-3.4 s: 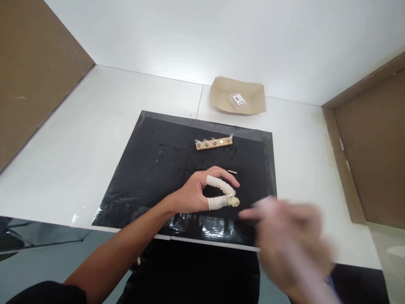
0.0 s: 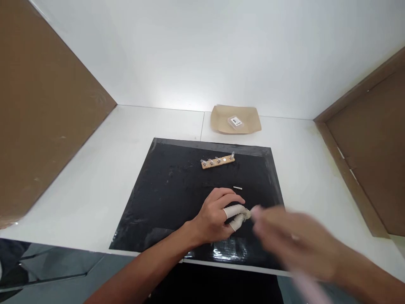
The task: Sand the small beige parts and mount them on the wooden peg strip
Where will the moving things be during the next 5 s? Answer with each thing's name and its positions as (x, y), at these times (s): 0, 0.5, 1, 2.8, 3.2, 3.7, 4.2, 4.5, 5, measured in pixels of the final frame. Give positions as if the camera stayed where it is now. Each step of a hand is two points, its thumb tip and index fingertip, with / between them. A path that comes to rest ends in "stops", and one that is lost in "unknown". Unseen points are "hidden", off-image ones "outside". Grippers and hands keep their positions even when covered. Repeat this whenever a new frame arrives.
pink electric sanding pen: (290, 260) (258, 265) (220, 271) (354, 260) (311, 271) (316, 242) (268, 265) (267, 283) (294, 268)
small beige nail tip stand: (247, 215) (238, 213) (233, 207) (243, 205) (240, 202) (244, 206) (244, 206) (245, 211) (247, 214)
left hand: (245, 213)/(249, 213) (242, 216)/(240, 217) (237, 210)/(236, 209) (242, 206)/(243, 205) (238, 202)/(239, 201) (239, 206)/(244, 204) (239, 205)/(244, 204) (244, 210)/(246, 210) (243, 212)/(247, 214)

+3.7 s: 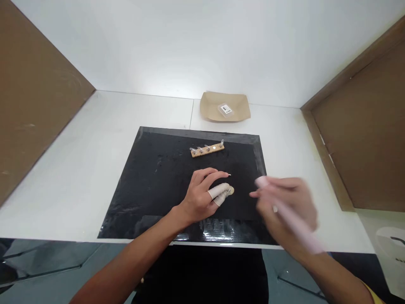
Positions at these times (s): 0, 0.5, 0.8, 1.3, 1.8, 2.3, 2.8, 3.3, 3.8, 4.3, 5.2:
pink electric sanding pen: (289, 215) (249, 239) (245, 254) (270, 239) (314, 219) (281, 223) (259, 230) (256, 230) stops
small beige nail tip stand: (230, 190) (230, 190) (231, 195) (232, 197) (229, 193) (218, 159) (216, 147) stops
left hand: (225, 190)/(230, 188) (225, 189)/(229, 188) (229, 193)/(232, 194) (229, 195)/(232, 197) (224, 191)/(229, 191) (214, 159)/(216, 160) (211, 148)/(215, 148) (215, 149)/(213, 147) (193, 163)/(185, 151) (192, 156)/(192, 152) (202, 160)/(199, 149)
right hand: (251, 192)/(254, 189) (267, 185)/(265, 189) (264, 187)/(265, 177) (258, 199)/(254, 198) (270, 192)/(266, 189) (262, 203)/(264, 200) (244, 214)/(244, 210) (241, 214)/(240, 209) (241, 215)/(240, 210) stops

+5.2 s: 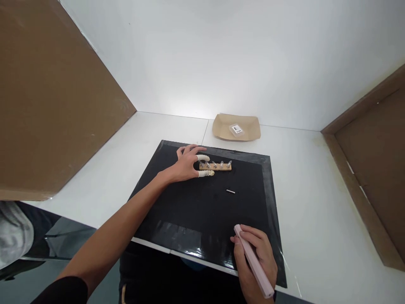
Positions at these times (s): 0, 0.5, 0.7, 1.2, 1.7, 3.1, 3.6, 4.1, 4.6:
pink electric sanding pen: (254, 261) (254, 262) (253, 262) (251, 262) (250, 262) (250, 260) (251, 258) (258, 249) (252, 234)
small beige nail tip stand: (214, 165) (214, 165) (216, 166) (215, 165) (216, 165) (216, 172) (216, 198) (218, 199) (223, 201)
left hand: (210, 174)/(209, 164) (211, 169)/(212, 169) (212, 167)/(213, 169) (213, 166)/(215, 168) (214, 167)/(216, 170) (211, 171)/(216, 172) (214, 196)/(216, 193) (213, 197)/(214, 194) (218, 199)/(217, 195)
right hand: (239, 240)/(237, 233) (239, 241)/(237, 234) (239, 241)/(237, 235) (237, 241)/(234, 233) (236, 240)/(234, 233) (236, 239)/(234, 233) (236, 237)/(236, 232) (239, 234)/(244, 229) (234, 223)/(238, 218)

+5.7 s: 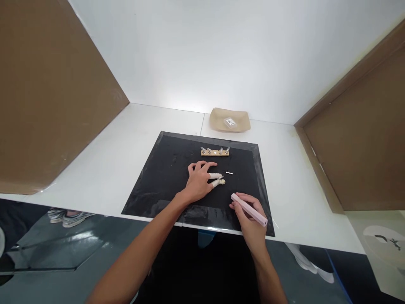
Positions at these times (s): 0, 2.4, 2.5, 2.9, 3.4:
pink electric sanding pen: (249, 209) (249, 215) (245, 214) (235, 213) (217, 216)
small beige nail tip stand: (223, 181) (229, 194) (229, 189) (226, 182) (224, 177)
left hand: (217, 180)/(220, 178) (227, 192)/(229, 190) (227, 189)/(229, 188) (224, 183)/(228, 182) (222, 177)/(226, 177)

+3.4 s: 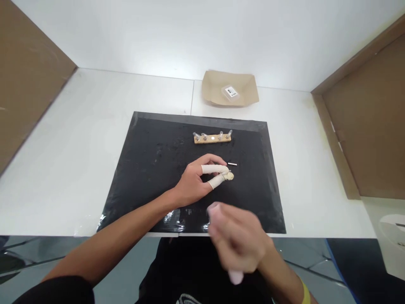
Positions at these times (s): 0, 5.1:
pink electric sanding pen: (225, 243) (261, 233)
right hand: (253, 190)/(248, 194) (257, 203)/(257, 192)

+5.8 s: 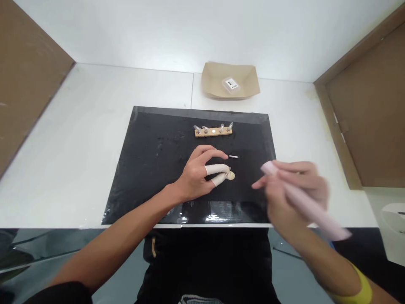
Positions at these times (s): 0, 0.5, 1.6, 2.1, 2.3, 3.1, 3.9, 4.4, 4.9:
pink electric sanding pen: (265, 214) (268, 210) (273, 203) (269, 211) (271, 210) (264, 210) (254, 204) stops
small beige nail tip stand: (230, 175) (229, 175) (227, 169) (215, 134) (217, 133) (214, 128) stops
left hand: (226, 172)/(229, 172) (227, 173)/(228, 173) (222, 166)/(224, 167) (209, 135)/(212, 134) (211, 133)/(214, 131) (212, 134)/(211, 118) (201, 137)/(198, 122) (201, 135)/(200, 125) (202, 134)/(199, 131)

